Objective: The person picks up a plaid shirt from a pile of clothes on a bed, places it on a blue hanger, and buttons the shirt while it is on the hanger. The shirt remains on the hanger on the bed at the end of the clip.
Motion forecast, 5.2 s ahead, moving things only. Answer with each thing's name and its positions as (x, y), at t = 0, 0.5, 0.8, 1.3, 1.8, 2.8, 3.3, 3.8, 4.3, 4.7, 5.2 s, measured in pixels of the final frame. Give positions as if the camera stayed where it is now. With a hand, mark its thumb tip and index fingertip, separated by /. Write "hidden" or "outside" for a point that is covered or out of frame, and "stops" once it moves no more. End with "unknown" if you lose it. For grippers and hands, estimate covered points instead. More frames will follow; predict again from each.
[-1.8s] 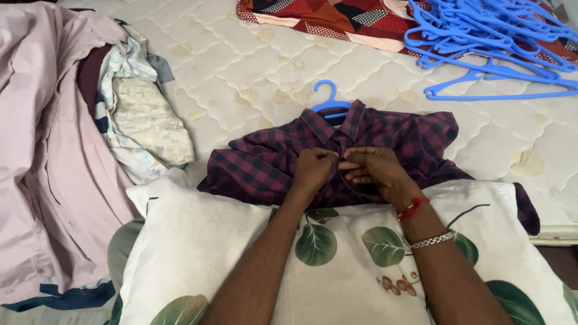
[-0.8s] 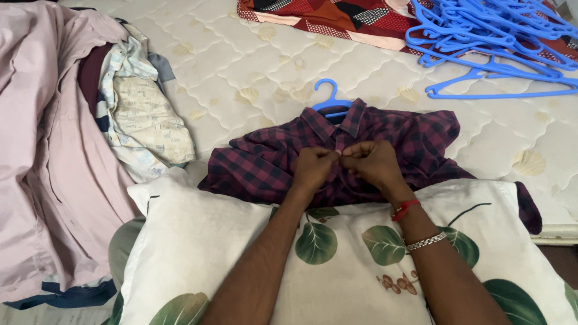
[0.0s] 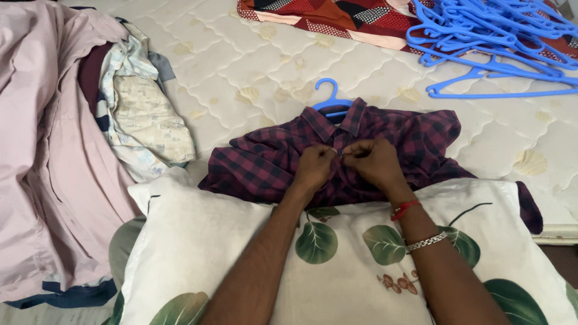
purple plaid shirt: (341, 159) (342, 159) (342, 159) (344, 158) (344, 161) (335, 129) (340, 127) (340, 125) (337, 123) (341, 129) (344, 129)
blue plastic hanger: (331, 102) (331, 102) (331, 102) (331, 102) (337, 109) (332, 51) stops
left hand: (333, 150)/(334, 153) (336, 150)/(338, 156) (341, 154)/(337, 145) (332, 193)/(336, 187) (335, 188)/(335, 175) (297, 172)/(295, 160) (272, 161)/(264, 153) (333, 192)/(334, 179) (340, 188)/(338, 170) (336, 213)/(334, 200) (346, 199)/(343, 186)
right hand: (344, 156)/(346, 151) (346, 150)/(345, 155) (345, 155)/(345, 148) (362, 139)/(369, 125) (345, 159)/(341, 140) (357, 105)/(362, 90) (424, 162)/(432, 156) (424, 147)/(435, 148) (367, 148)/(377, 157) (367, 165)/(380, 163) (357, 175)/(358, 155)

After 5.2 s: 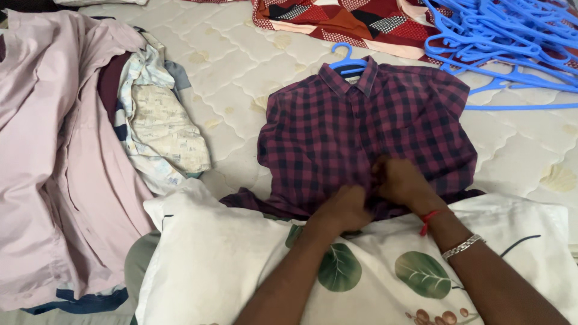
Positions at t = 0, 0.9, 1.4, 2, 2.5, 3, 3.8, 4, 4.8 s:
left hand: (366, 216)/(363, 202) (360, 159)/(357, 156) (360, 165)/(347, 162) (360, 163)/(349, 163) (357, 160)/(350, 144) (363, 145)/(357, 143) (366, 141)/(365, 143) stops
right hand: (377, 190)/(377, 169) (375, 168)/(386, 151) (372, 163)/(373, 140) (393, 154)/(388, 136) (383, 146)/(386, 140) (379, 142)/(377, 141) (377, 146)/(373, 142) (376, 148)/(374, 143) (377, 143)/(373, 142)

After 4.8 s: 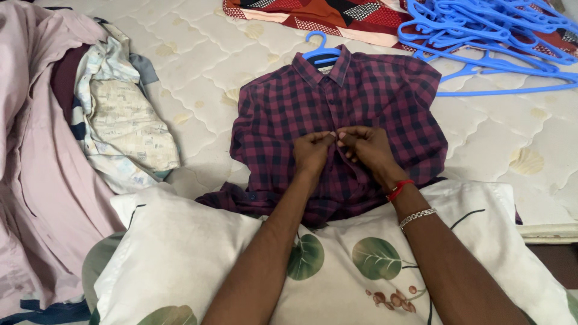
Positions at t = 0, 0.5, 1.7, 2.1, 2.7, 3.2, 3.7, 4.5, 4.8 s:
left hand: (332, 134)/(330, 135) (332, 137)/(332, 131) (330, 136)/(332, 133) (332, 134)/(334, 132) (330, 137)/(334, 135) (330, 136)/(333, 134) (333, 137)/(330, 134) (324, 174)/(317, 166) (324, 163)/(315, 146)
right hand: (342, 134)/(339, 133) (339, 140)/(340, 134) (339, 140)/(341, 128) (337, 136)/(341, 133) (336, 141)/(340, 135) (339, 135)/(340, 136) (338, 138)/(339, 131) (360, 173)/(363, 164) (392, 163)/(401, 156)

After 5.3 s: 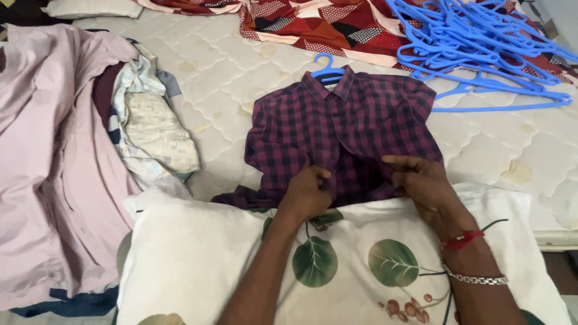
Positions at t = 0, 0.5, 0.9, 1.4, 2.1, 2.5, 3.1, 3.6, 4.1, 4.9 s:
left hand: (327, 193)/(327, 173) (347, 203)/(317, 196) (340, 185)/(334, 176) (339, 194)/(326, 180) (341, 159)/(334, 147) (337, 155)/(334, 138) (330, 154)/(339, 149) (342, 154)/(339, 171) (315, 142)/(315, 158) (310, 142)/(313, 150)
right hand: (395, 179)/(386, 160) (372, 182)/(381, 175) (363, 190)/(354, 180) (361, 189)/(353, 178) (385, 146)/(384, 128) (377, 162)/(365, 126) (377, 171)/(369, 156) (359, 184)/(350, 160) (411, 157)/(414, 148) (484, 203)/(471, 179)

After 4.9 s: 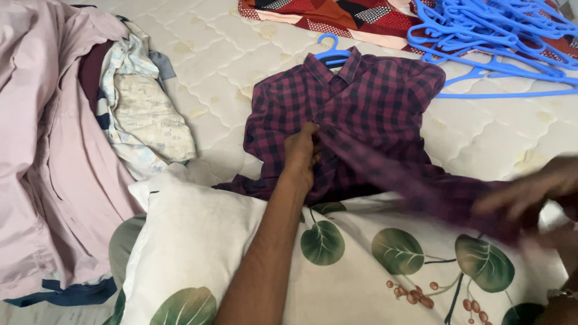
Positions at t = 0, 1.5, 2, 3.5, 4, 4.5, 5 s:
purple plaid shirt: (343, 135) (352, 144) (360, 143) (356, 156) (355, 161) stops
left hand: (316, 125)/(319, 133) (297, 153)/(301, 131) (349, 193)/(351, 160) (371, 249)/(361, 222) (356, 140)/(358, 151) (339, 147)/(332, 135) (348, 144)/(344, 149)
right hand: (494, 186)/(481, 162) (394, 124)/(380, 127) (405, 121)/(393, 122) (390, 130)/(388, 131) (364, 146)/(362, 133) (385, 150)/(383, 139) (353, 177)/(343, 170)

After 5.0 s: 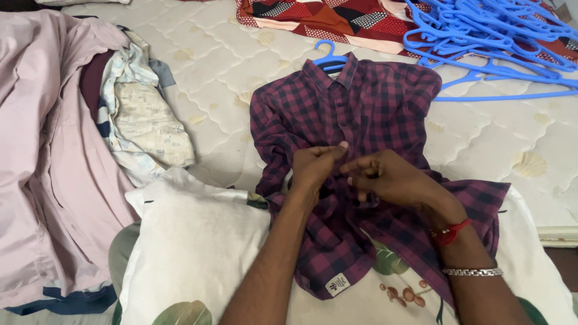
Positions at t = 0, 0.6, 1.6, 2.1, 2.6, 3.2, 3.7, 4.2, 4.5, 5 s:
left hand: (345, 148)/(342, 153) (339, 152)/(333, 145) (345, 145)/(340, 142) (339, 145)/(333, 138) (341, 147)/(331, 137) (340, 162)/(332, 163) (342, 156)/(337, 151) (346, 157)/(340, 153) stops
right hand: (349, 182)/(340, 174) (367, 197)/(371, 190) (400, 217)/(398, 213) (350, 160)/(367, 147) (362, 150)/(367, 148) (357, 158)/(358, 156) (354, 163)/(354, 158) (354, 163)/(353, 157) (354, 158)/(353, 156) (353, 156)/(352, 156)

